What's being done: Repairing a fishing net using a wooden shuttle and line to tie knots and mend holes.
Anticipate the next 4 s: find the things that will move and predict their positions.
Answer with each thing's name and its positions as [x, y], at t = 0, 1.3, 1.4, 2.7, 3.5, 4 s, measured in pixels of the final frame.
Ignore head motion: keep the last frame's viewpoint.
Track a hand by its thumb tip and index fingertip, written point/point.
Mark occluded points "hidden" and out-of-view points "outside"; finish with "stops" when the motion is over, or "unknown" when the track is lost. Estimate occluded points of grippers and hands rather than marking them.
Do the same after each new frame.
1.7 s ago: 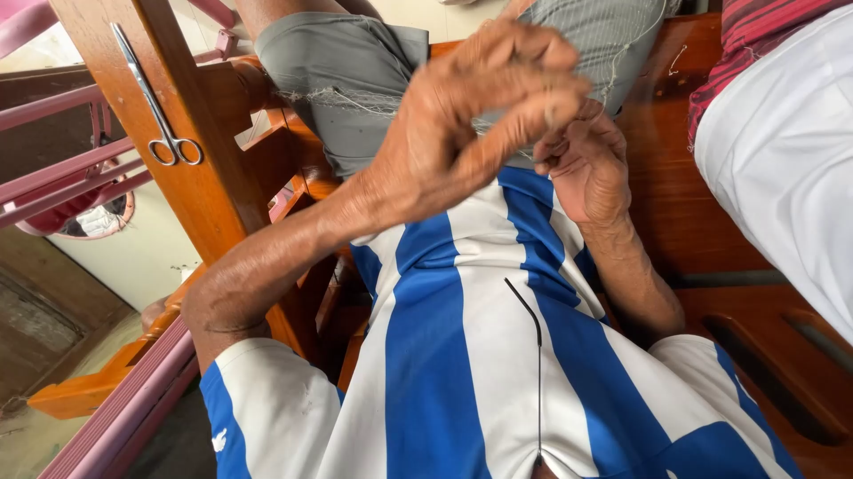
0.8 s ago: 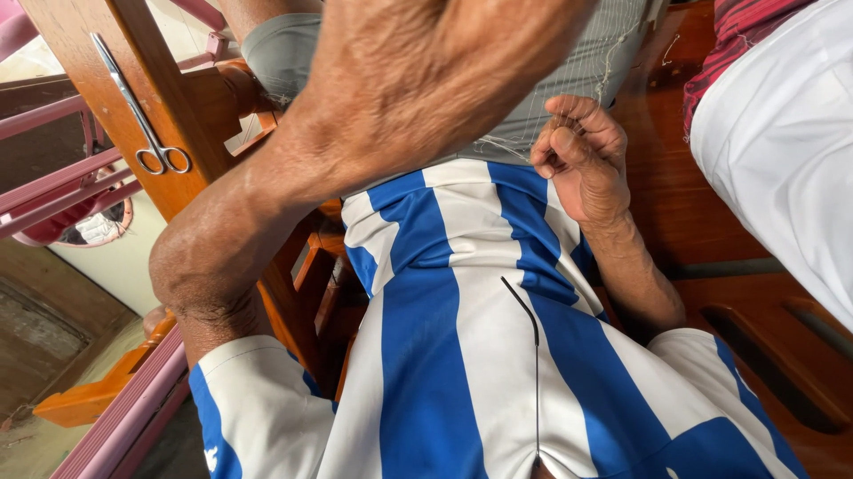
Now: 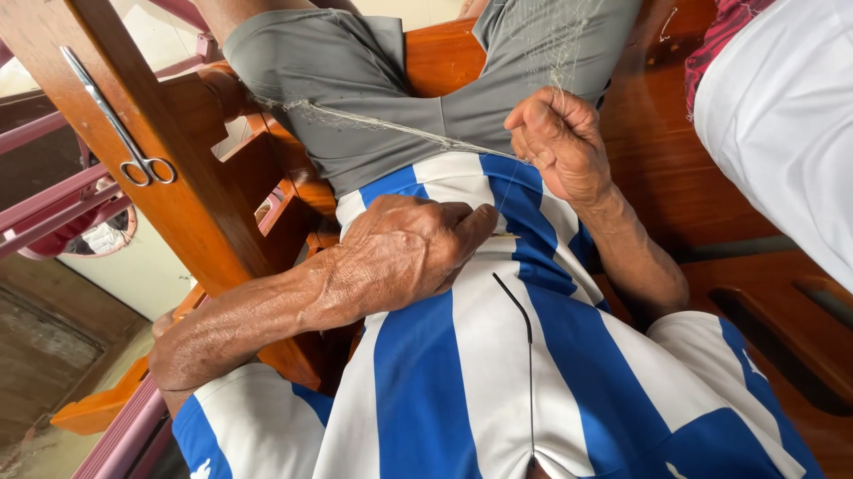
wooden netting shuttle: [498, 236] [474, 118] [457, 68] [435, 108] [458, 47] [471, 63]
thin nylon fishing net: [526, 126] [532, 112] [539, 98] [491, 109] [512, 63] [513, 67]
left hand: [466, 232]/[461, 237] [487, 127]/[464, 145] [471, 81]/[454, 101] [470, 152]/[465, 152] [489, 59]/[488, 73] [504, 77]/[502, 82]
right hand: [532, 108]/[508, 120] [622, 70]/[594, 27] [644, 68]/[616, 23] [571, 52]/[556, 31] [606, 64]/[594, 45] [612, 2]/[602, 17]

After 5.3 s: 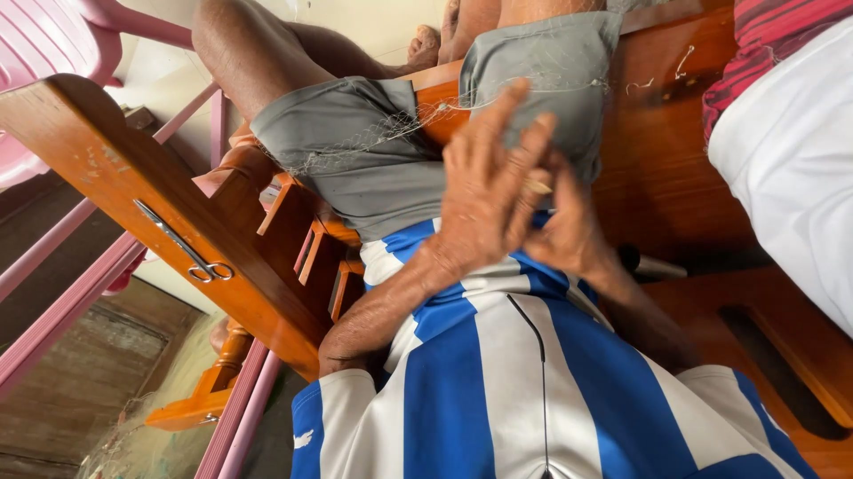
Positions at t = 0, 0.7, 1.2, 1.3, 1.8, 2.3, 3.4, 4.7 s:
metal scissors: [183, 245] [162, 228] [466, 219] [505, 247] [531, 197] [490, 214] [492, 198] [496, 197]
wooden netting shuttle: [536, 185] [701, 90] [601, 182] [578, 214] [594, 157] [849, 281] [571, 258] [570, 255]
left hand: [551, 182]/[545, 115] [222, 242]/[147, 249] [445, 260]/[456, 252] [515, 257]/[522, 256] [501, 217]/[526, 208] [468, 255]/[494, 224] [482, 230]/[508, 214] [479, 221]/[501, 214]
right hand: [503, 218]/[528, 150] [649, 99]/[621, 99] [560, 188]/[556, 147] [528, 201]/[518, 192] [565, 156]/[549, 143] [809, 271]/[736, 263] [569, 274]/[602, 288] [568, 270]/[601, 286]

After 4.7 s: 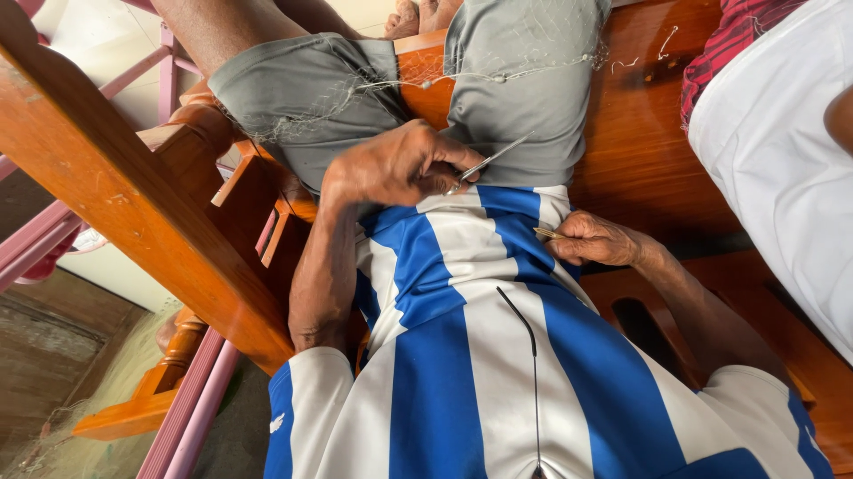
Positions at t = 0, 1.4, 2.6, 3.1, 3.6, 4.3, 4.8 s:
metal scissors: [477, 166] [70, 180] [54, 180] stops
wooden netting shuttle: [549, 234] [503, 164] [438, 176] [421, 152] [383, 155] [435, 7] [431, 28]
thin nylon fishing net: [496, 76] [496, 76] [496, 76] [496, 76] [496, 76] [496, 76] [462, 113]
left hand: [461, 190]/[485, 182] [124, 221]/[90, 181] [454, 174]/[457, 177] [451, 154]/[450, 159] [410, 154]/[411, 163] outside/[393, 33] [399, 31]/[433, 31]
right hand: [547, 248]/[580, 265] [496, 183]/[502, 208] [468, 170]/[472, 164] [501, 150]/[506, 145] [510, 145]/[516, 138] [459, 127]/[475, 138] [485, 117]/[485, 137]

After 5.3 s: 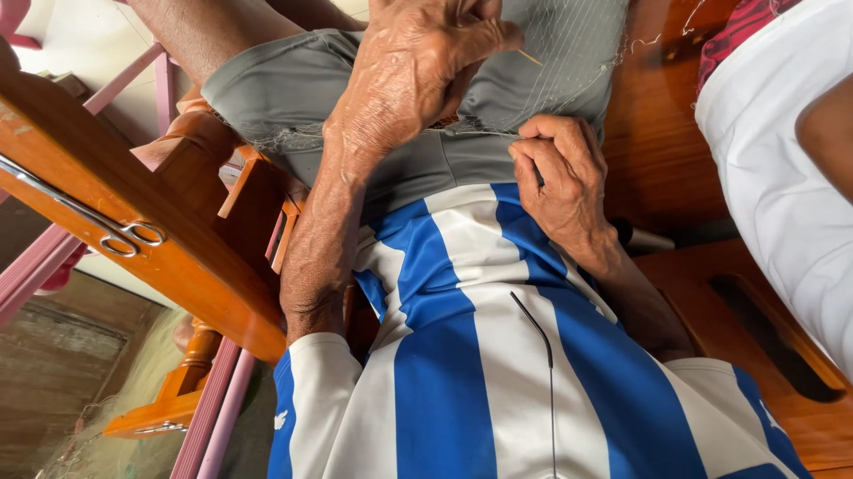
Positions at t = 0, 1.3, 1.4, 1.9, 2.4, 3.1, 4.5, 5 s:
wooden netting shuttle: [522, 53] [556, 77] [564, 70] [578, 59] [597, 161] [518, 180] [552, 130] [410, 126]
thin nylon fishing net: [507, 130] [501, 133] [501, 133] [560, 30] [486, 89] [493, 79] [516, 71] [487, 79]
left hand: [466, 66]/[517, 37] [547, 68]/[569, 49] [549, 62]/[574, 45] [567, 47]/[571, 46] [601, 203]/[617, 199] [527, 160]/[537, 142] [542, 118]/[560, 107] [422, 130]/[429, 128]
right hand: [520, 138]/[518, 150] [522, 144]/[518, 152] [523, 144]/[518, 155] [519, 111]/[520, 119] [503, 104]/[512, 120] [530, 87]/[521, 96] [543, 80]/[538, 88] [516, 75]/[508, 96]

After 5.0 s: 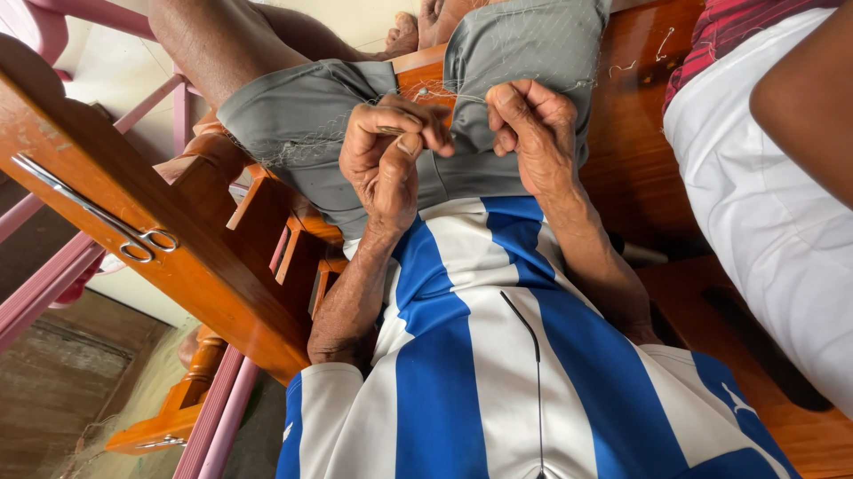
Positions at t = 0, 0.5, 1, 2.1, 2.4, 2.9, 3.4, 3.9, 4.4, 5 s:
wooden netting shuttle: [397, 130] [460, 128] [529, 173] [441, 31] [435, 32] [456, 39] [474, 44] [438, 54] [454, 49] [505, 68]
thin nylon fishing net: [477, 97] [484, 97] [508, 98] [498, 81] [503, 82] [503, 80] [493, 80] [503, 81] [505, 83] [516, 83]
left hand: [409, 133]/[414, 131] [469, 133]/[482, 133] [518, 169]/[531, 149] [488, 29]/[473, 67] [488, 26]/[441, 66] [425, 58]/[421, 76] [460, 48]/[477, 39] [439, 63]/[469, 46] [445, 61]/[485, 42] [487, 58]/[505, 56]
right hand: [499, 89]/[493, 108] [506, 96]/[499, 110] [538, 99]/[540, 119] [518, 80]/[519, 95] [527, 69]/[527, 88] [534, 59]/[530, 73] [521, 86]/[516, 95] [532, 78]/[525, 88] [536, 75]/[531, 88] [543, 63]/[539, 74]

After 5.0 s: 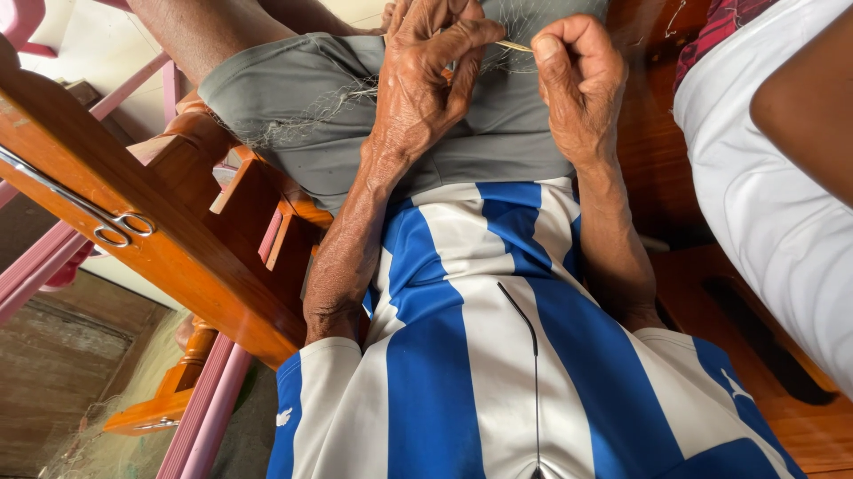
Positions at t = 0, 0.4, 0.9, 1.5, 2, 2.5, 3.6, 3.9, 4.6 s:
wooden netting shuttle: [504, 44] [535, 46] [565, 38] [534, 14] [558, 78] [574, 55] [445, 125] [434, 102] [421, 129]
thin nylon fishing net: [516, 61] [507, 71] [392, 93] [509, 100] [511, 134] [524, 137] [512, 143] stops
left hand: [484, 32]/[503, 30] [489, 53]/[524, 0] [551, 60]/[546, 13] [552, 33]/[560, 39] [548, 74]/[560, 68] [575, 62]/[579, 39] [481, 139]/[485, 137] [468, 85]/[477, 95] [465, 140]/[463, 154]
right hand: [545, 39]/[541, 52] [518, 40]/[519, 44] [514, 45]/[526, 39] [588, 65]/[564, 70] [563, 95]/[562, 81] [561, 100]/[561, 101] [552, 118]/[557, 114] [545, 123]/[543, 107] [539, 102]/[537, 118]

